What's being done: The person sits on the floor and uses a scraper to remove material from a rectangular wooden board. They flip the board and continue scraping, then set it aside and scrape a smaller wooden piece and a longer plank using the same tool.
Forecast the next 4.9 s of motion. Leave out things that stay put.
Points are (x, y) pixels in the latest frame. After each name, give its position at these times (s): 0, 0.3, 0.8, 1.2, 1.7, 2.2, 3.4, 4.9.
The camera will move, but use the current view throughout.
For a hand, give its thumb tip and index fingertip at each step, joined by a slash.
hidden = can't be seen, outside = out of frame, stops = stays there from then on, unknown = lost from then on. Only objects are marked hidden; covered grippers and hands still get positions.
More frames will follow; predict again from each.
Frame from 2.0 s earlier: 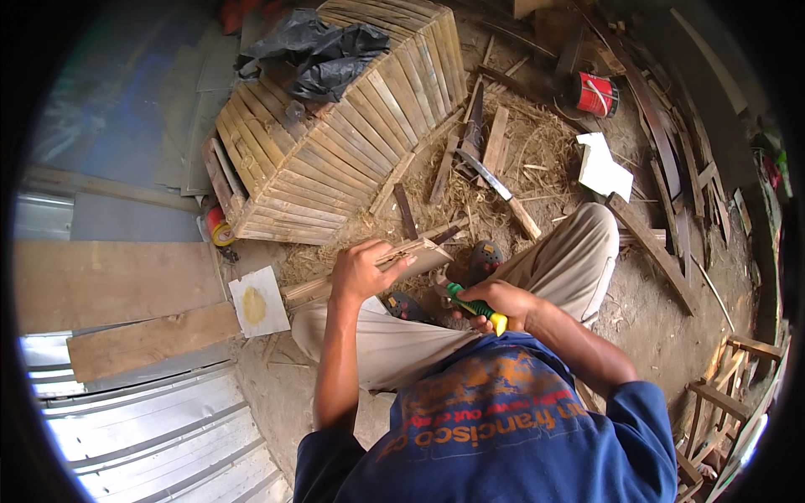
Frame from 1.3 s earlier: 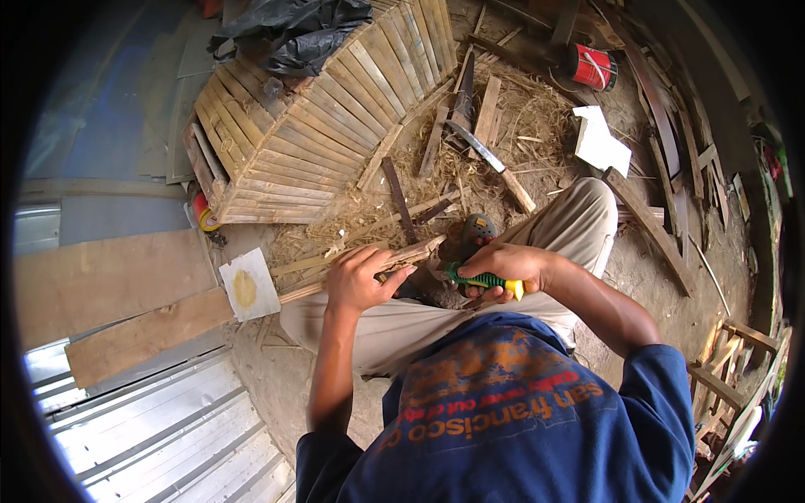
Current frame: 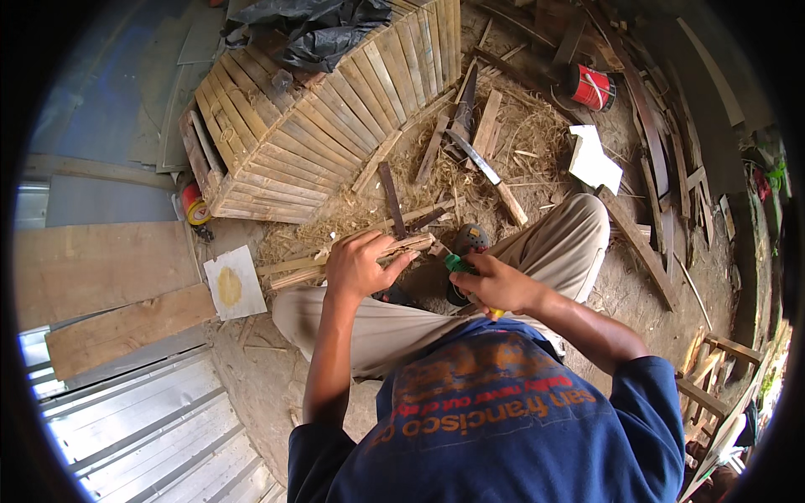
claw hammer with green and yellow handle: (462, 268) (454, 266) (465, 262) (454, 278) (442, 279) (437, 260) (436, 267) (441, 261)
joined plywood boards: (356, 262) (353, 258) (355, 252) (358, 254) (355, 260) (352, 245) stops
left hand: (412, 255)/(392, 246) (409, 247)/(389, 238) (407, 243)/(388, 232) (408, 245)/(388, 235) (412, 246)/(391, 241) (407, 229)/(386, 226) (420, 239)/(402, 224) (400, 224)/(400, 210)
right hand: (453, 279)/(461, 284) (444, 277)/(449, 266) (456, 275)/(462, 263) (444, 279)/(442, 281) (426, 277)/(433, 284) (420, 272)/(433, 251) (419, 275)/(424, 271) (429, 279)/(439, 243)

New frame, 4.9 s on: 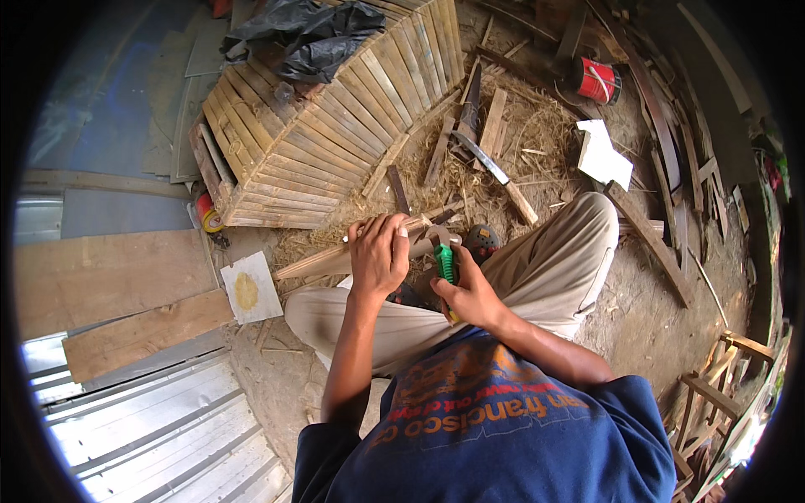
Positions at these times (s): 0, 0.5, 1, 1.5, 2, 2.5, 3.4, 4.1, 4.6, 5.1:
claw hammer with green and yellow handle: (445, 264) (469, 261) (461, 264) (449, 263) (471, 223) (442, 203) (449, 204) (467, 220) (460, 224) (458, 232)
joined plywood boards: (360, 253) (374, 239) (362, 246) (357, 243) (362, 246) (361, 253) stops
left hand: (403, 229)/(403, 215) (397, 204)/(386, 197) (385, 209)/(391, 214) (391, 209)/(390, 210) (411, 229)/(401, 222) (427, 249)/(414, 236) (436, 245)/(431, 230) (385, 229)/(380, 216) (394, 221)/(392, 218) (397, 230)/(395, 228)
right hand: (433, 282)/(444, 246) (447, 265)/(455, 260) (445, 269)/(460, 274) (432, 261)/(439, 276) (446, 225)/(455, 221) (418, 220)/(424, 202) (424, 221)/(429, 196) (432, 229)/(450, 213) (429, 228)/(444, 225) (430, 236)/(441, 235)

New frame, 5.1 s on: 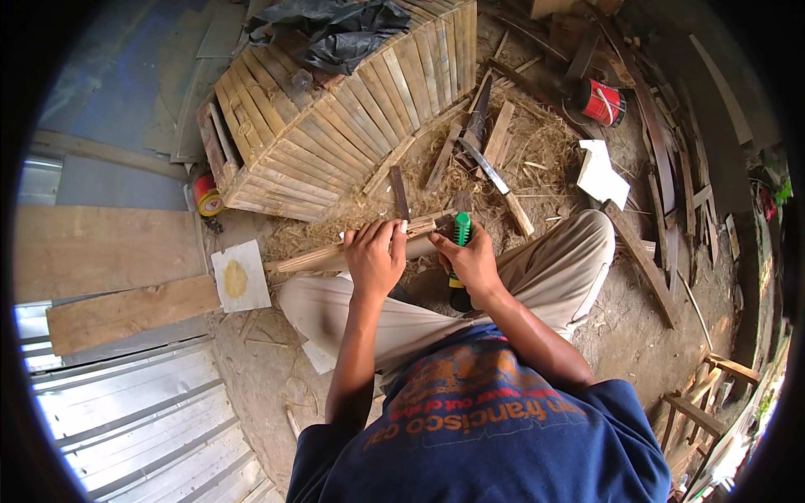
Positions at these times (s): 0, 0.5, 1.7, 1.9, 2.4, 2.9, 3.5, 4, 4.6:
claw hammer with green and yellow handle: (462, 234) (469, 234) (498, 229) (482, 240) (494, 219) (453, 284) (449, 243) (457, 250) (458, 259)
joined plywood boards: (365, 249) (365, 252) (377, 255) (372, 246) (383, 240) (392, 230) (385, 227) (381, 239) (383, 249)
left hand: (403, 226)/(400, 224) (402, 231)/(400, 230) (420, 247)/(399, 240) (419, 242)/(397, 236) (413, 231)/(392, 225) (404, 213)/(384, 208) (409, 198)/(389, 193) (412, 211)/(394, 206) (420, 223)/(399, 221)
right hand: (434, 234)/(444, 235) (442, 241)/(444, 242) (483, 215)/(480, 230) (479, 215)/(478, 229) (479, 211)/(476, 221) (443, 282)/(448, 277) (441, 248)/(437, 247) (443, 248)/(437, 250) (450, 265)/(441, 257)

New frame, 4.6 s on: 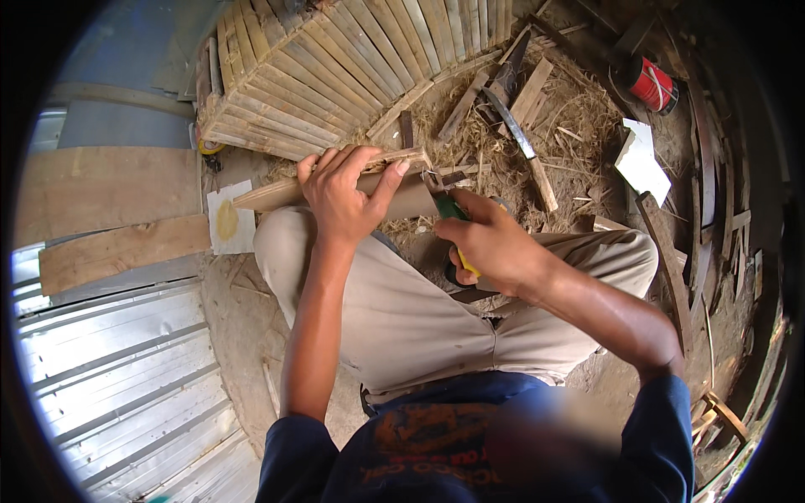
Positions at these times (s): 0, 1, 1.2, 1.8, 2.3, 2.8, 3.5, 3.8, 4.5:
claw hammer with green and yellow handle: (450, 218) (446, 212) (448, 207) (446, 235) (449, 288) (458, 296) (476, 206) (483, 161) (477, 160)
joined plywood boards: (352, 192) (346, 185) (350, 182) (367, 197) (382, 231) (392, 234) (362, 188) (358, 182) (354, 183)
left hand: (405, 163)/(380, 159) (396, 159)/(378, 153) (395, 149)/(375, 145) (397, 171)/(367, 178) (409, 245)/(390, 238) (415, 275)/(390, 253) (399, 127)/(370, 142) (407, 110)/(376, 129) (407, 111)/(377, 129)
right hand: (436, 224)/(429, 213) (436, 231)/(441, 184) (439, 216)/(449, 160) (443, 221)/(439, 231) (442, 282)/(442, 289) (448, 305)/(448, 293) (454, 205)/(481, 182) (456, 171)/(481, 140) (454, 170)/(474, 143)

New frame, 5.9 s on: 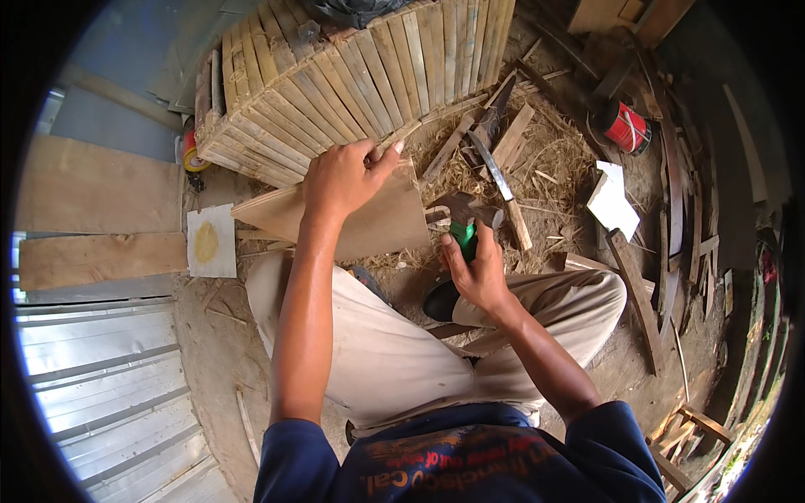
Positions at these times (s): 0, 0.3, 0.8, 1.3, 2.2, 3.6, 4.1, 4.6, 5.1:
claw hammer with green and yellow handle: (464, 239) (473, 227) (437, 261) (433, 267) (434, 248) (440, 251) (430, 263) (436, 257) (436, 268)
joined plywood boards: (352, 211) (350, 211) (362, 232) (363, 231) (370, 211) (379, 225) stops
left hand: (401, 148)/(370, 169) (397, 145)/(367, 166) (394, 187)/(369, 203) (396, 187)/(377, 200) (382, 161)/(365, 178) (378, 175)/(361, 193) (381, 187)/(363, 206) (378, 186)/(362, 206) (378, 201)/(364, 219)
right hand: (447, 247)/(460, 228) (462, 216)/(464, 221) (434, 236)/(435, 250) (426, 237)/(431, 251) (421, 262)/(422, 251) (422, 258)/(423, 253) (417, 244)/(421, 251) (418, 260)/(422, 264) (418, 255)/(426, 260)

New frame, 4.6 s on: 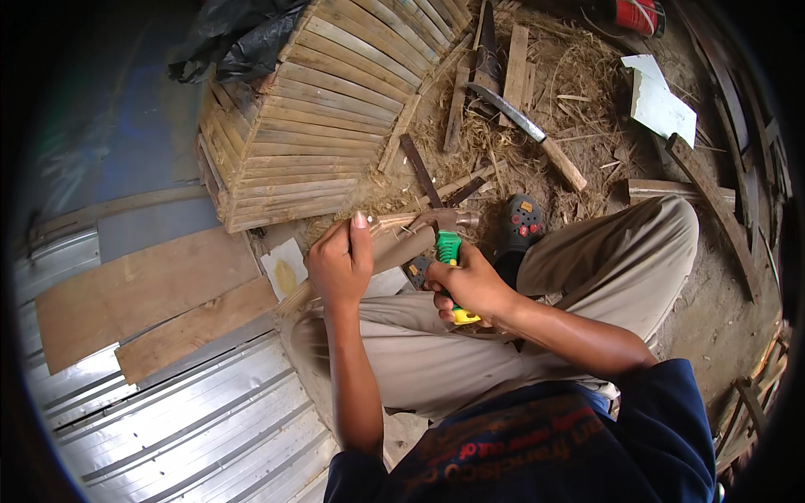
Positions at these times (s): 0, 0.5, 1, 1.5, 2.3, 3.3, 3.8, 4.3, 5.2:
claw hammer with green and yellow handle: (449, 259) (442, 278) (454, 235) (455, 242) (476, 243) (487, 284) (482, 285) (471, 292) (480, 241)
joined plywood boards: (382, 251) (383, 253) (379, 252) (383, 257) (374, 271) (364, 291) (365, 289) (375, 283) (388, 254)
left hand: (359, 215)/(359, 235) (365, 230)/(366, 247) (357, 216)/(359, 234) (361, 218)/(361, 234) (386, 230)/(379, 249) (402, 256)/(390, 271) (395, 253)/(385, 269) (390, 251)/(383, 266) (366, 220)/(364, 236)
right hand: (429, 269)/(437, 271) (419, 271)/(429, 274) (449, 254)/(455, 212) (447, 258)/(453, 228) (485, 259)/(483, 222) (470, 281)/(476, 287) (462, 278)/(468, 281) (447, 289)/(455, 291) (460, 239)/(465, 241)

